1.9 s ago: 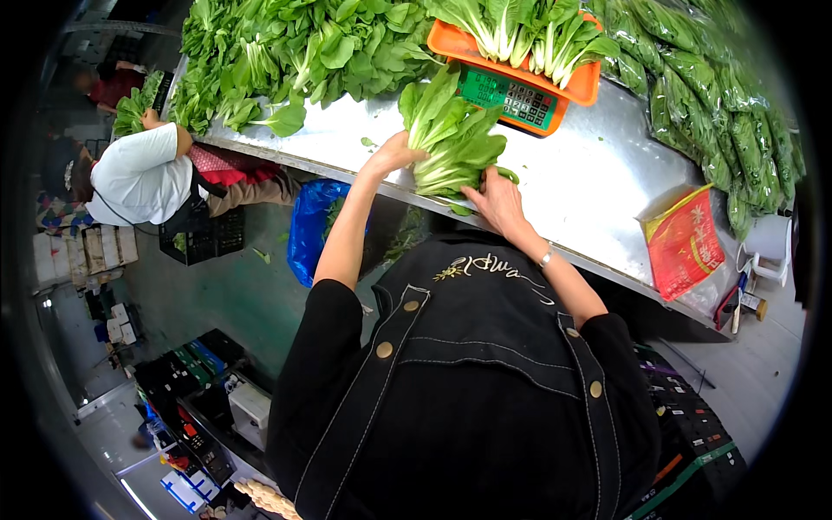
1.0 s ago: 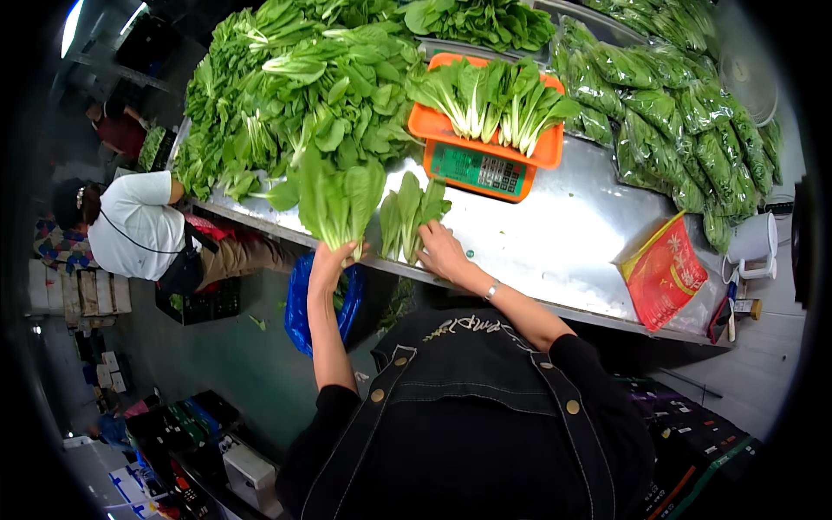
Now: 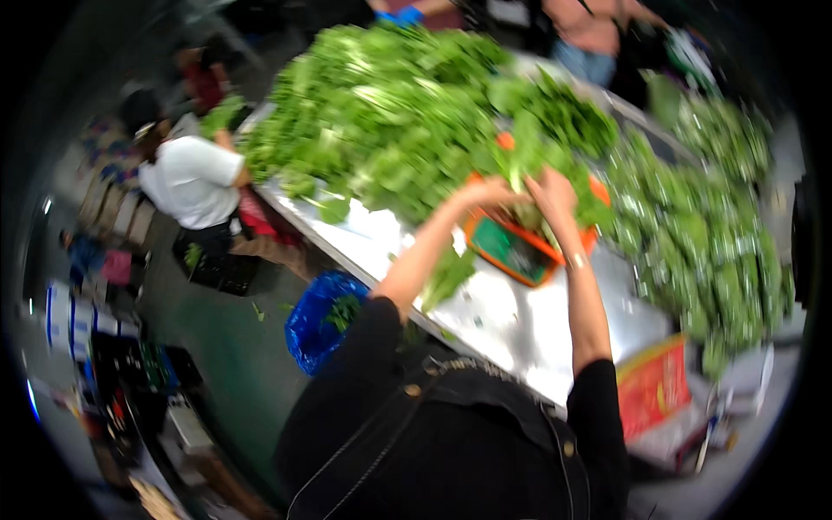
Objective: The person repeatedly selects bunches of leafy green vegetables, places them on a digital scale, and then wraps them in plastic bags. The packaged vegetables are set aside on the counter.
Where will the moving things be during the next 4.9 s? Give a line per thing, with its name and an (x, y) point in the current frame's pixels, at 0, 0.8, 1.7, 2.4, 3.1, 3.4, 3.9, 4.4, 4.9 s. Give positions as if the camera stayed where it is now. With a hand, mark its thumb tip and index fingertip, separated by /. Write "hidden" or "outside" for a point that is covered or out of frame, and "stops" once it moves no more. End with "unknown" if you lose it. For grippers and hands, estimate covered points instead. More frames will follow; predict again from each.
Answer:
bunch of bok choy: (530, 156) (533, 183) (538, 178) (545, 177) (573, 168) (685, 334) (643, 355) (620, 338) (614, 332)
red and yellow rice-bag sheet: (650, 386) (650, 386) (650, 386) (650, 386) (650, 386) (650, 386) (650, 386) (650, 386) (621, 346)
left hand: (525, 201)/(518, 194) (467, 177)/(453, 183) (515, 184)/(506, 170) (542, 171)/(503, 160) (551, 173)/(542, 160) (670, 337)/(671, 316) (631, 355)/(633, 328) (613, 362)/(629, 320) (589, 351)/(611, 308)
right hand: (525, 178)/(540, 183) (585, 254)/(584, 262) (552, 191)/(568, 185) (572, 192)/(580, 191) (563, 185)/(595, 195) (666, 345)/(680, 359) (629, 366)/(640, 375) (628, 361)/(614, 339) (576, 395)/(594, 369)

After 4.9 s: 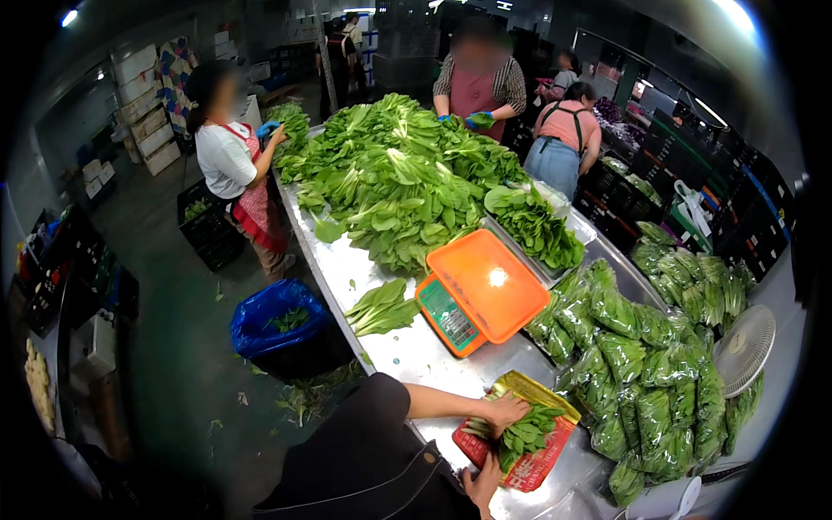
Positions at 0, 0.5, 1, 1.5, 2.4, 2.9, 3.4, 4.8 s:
bunch of bok choy: (523, 429) (524, 411) (516, 400) (516, 404) (510, 419) (509, 423) (524, 418) outside
red and yellow rice-bag sheet: (523, 435) (517, 439) (524, 426) (518, 426) (516, 426) (520, 446) (514, 447) outside
left hand: (492, 439)/(527, 408) (510, 424)/(537, 421) (507, 415)/(530, 409) (524, 408)/(539, 396) (488, 428)/(511, 412) (490, 424)/(517, 401) (508, 425)/(505, 398) outside
right hand: (465, 471)/(491, 453) (520, 450)/(523, 443) (526, 414)/(529, 405) (520, 421)/(534, 406) (506, 427)/(523, 416) (486, 432)/(523, 399) (520, 411)/(547, 397) outside

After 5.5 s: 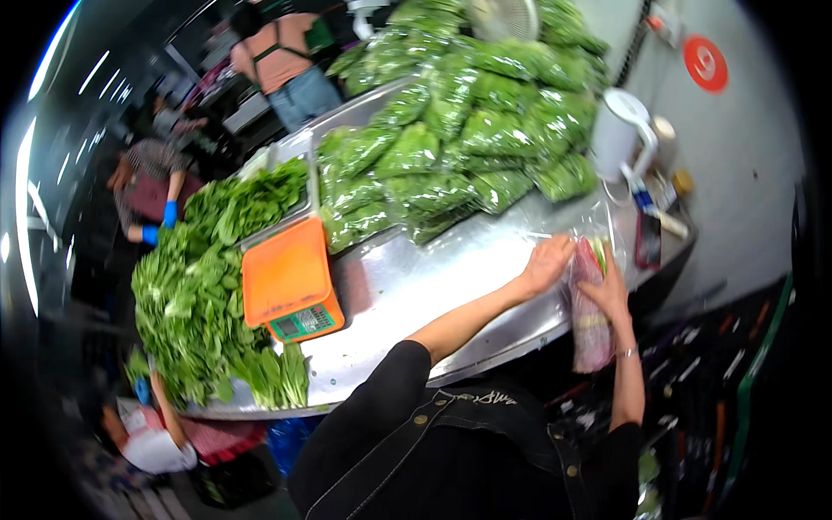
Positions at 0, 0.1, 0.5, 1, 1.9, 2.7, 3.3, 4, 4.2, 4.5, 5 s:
bunch of bok choy: (595, 279) (578, 283) (545, 275) (475, 240) (397, 293) (419, 294) (431, 264) (417, 297) (427, 305) (463, 292) (419, 269)
red and yellow rice-bag sheet: (591, 308) (573, 306) (551, 278) (486, 272) (423, 318) (462, 322) (454, 297) (437, 297) (465, 293) (488, 286) (423, 274)
clear plastic bag: (572, 234) (558, 237) (532, 214) (458, 231) (382, 302) (390, 283) (425, 267) (396, 301) (411, 316) (454, 292) (419, 269)
left hand: (565, 255)/(572, 247) (564, 256)/(570, 246) (537, 255)/(541, 246) (454, 293)/(424, 263) (437, 359)/(434, 359) (466, 283)/(467, 275) (478, 347)/(462, 315) (476, 292)/(475, 277) (452, 251)/(440, 225) (447, 325)/(416, 274) (423, 288)/(403, 262)
right hand: (582, 285)/(606, 242) (568, 281)/(588, 238) (559, 249)/(550, 236) (458, 259)/(486, 199) (396, 304)/(384, 268) (421, 301)/(405, 277) (414, 281)/(411, 244) (387, 300)/(396, 282) (411, 291)/(409, 274) (414, 289)/(412, 283) (433, 295)/(428, 280)

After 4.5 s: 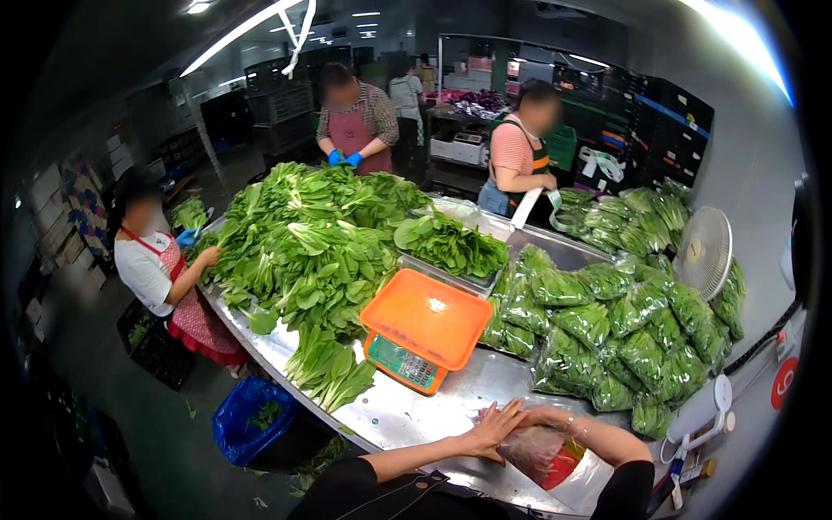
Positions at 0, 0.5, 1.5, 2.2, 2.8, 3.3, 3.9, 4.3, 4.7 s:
bunch of bok choy: (533, 446) (536, 408) (543, 420) (532, 420) (535, 419) (529, 420) (528, 412) (534, 413) (535, 411)
red and yellow rice-bag sheet: (542, 454) (520, 413) (553, 415) (601, 452) (600, 465) stops
clear plastic bag: (533, 442) (529, 409) (531, 413) (536, 411) (538, 409) (538, 407) stops
left hand: (503, 459)/(525, 410) (513, 422)/(519, 392) (510, 426)/(522, 386) (510, 392)/(512, 389) (507, 388)/(508, 387) (503, 382)/(505, 383) (495, 378)/(497, 378) stops
right hand: (500, 415)/(499, 408) (542, 436)/(548, 424) (595, 428)/(600, 420) (594, 471)/(597, 473) (602, 480)/(610, 474) outside (527, 477)/(529, 478) (555, 515)/(557, 515) (576, 408)/(573, 403)

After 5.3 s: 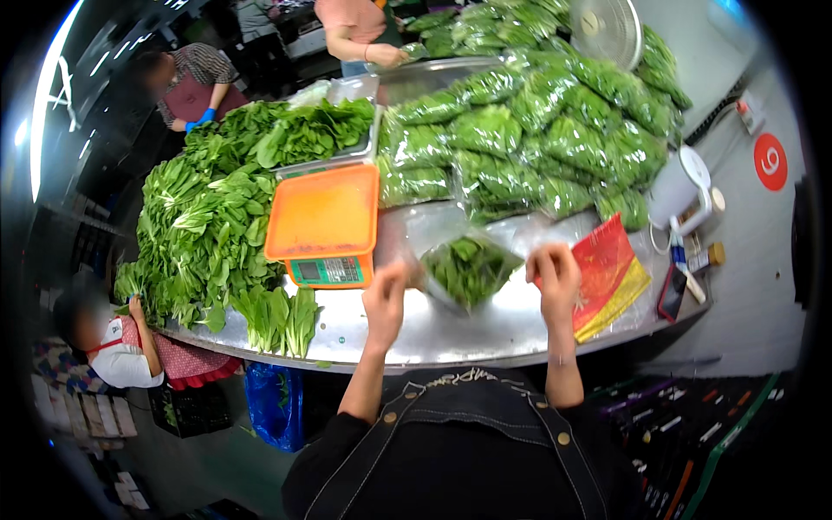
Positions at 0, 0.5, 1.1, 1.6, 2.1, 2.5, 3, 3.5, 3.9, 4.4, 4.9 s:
bunch of bok choy: (468, 269) (454, 298) (435, 254) (433, 256) (433, 256) (433, 256) (433, 256) (433, 256) (435, 255) (441, 286) (439, 288)
clear plastic bag: (465, 257) (455, 278) (440, 279) (444, 285) (430, 283) (432, 284) (435, 285) (437, 282) (435, 277) (442, 282) (438, 284)
left hand: (405, 276)/(408, 275) (383, 255)/(388, 255) (412, 303)/(400, 302) (404, 329)/(406, 329) (406, 346)/(405, 354) (411, 349)/(410, 356) (392, 334)/(389, 319) (397, 321)/(401, 316) (395, 315)/(398, 310) (396, 307)/(399, 310) (400, 305)/(402, 300)
right hand: (540, 254)/(536, 259) (535, 239)/(531, 240) (502, 297)/(502, 301) (510, 308)/(509, 301) (409, 365)/(413, 357) (413, 369)/(415, 363) (529, 416)/(532, 418) (582, 377)/(586, 371) (485, 312)/(481, 307) (501, 296)/(501, 299) (478, 252)/(465, 251)

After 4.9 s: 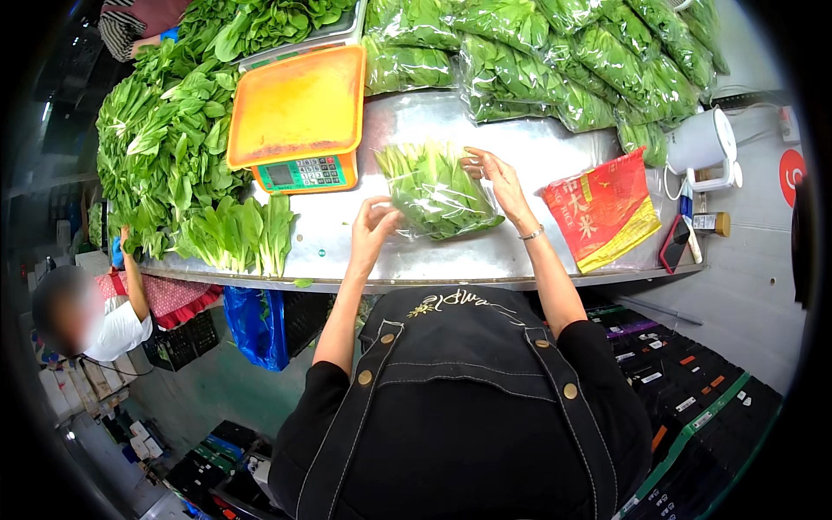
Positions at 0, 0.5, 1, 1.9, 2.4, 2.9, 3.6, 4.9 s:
bunch of bok choy: (435, 191) (436, 185) (438, 183) (434, 172) (442, 167) (473, 206) (490, 9) outside
clear plastic bag: (435, 188) (434, 179) (435, 177) (432, 168) (445, 166) (475, 207) (491, 7) outside
left hand: (390, 211)/(391, 204) (389, 167)/(393, 162) (382, 164)/(381, 159) (383, 158)/(372, 161) (405, 129)/(392, 135) (431, 189)/(405, 168) (499, 68)/(469, 21) (294, 239)/(262, 230)
right hand: (487, 156)/(468, 151) (494, 140)/(480, 132) (494, 138)/(482, 128) (486, 130)/(490, 132) (435, 131)/(440, 124) (492, 202)/(514, 177) (505, 56)/(527, 32) (593, 183)/(631, 172)

